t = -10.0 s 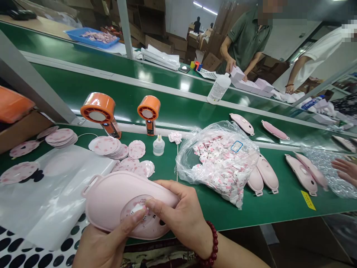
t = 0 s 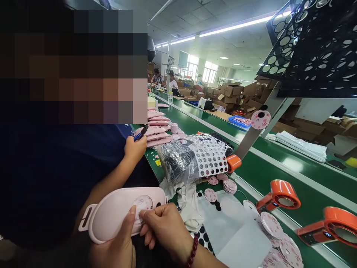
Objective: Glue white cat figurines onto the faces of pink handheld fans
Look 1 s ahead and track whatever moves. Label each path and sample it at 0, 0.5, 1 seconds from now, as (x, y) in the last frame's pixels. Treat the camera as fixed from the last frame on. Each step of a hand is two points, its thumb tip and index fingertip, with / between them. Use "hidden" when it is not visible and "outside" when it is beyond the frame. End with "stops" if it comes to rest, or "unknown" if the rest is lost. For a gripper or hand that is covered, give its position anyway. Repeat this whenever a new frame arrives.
pink oval fan body: (124, 213) (145, 202) (129, 209)
right hand: (135, 208)/(141, 235) (137, 221)/(135, 258) (146, 241)/(141, 218)

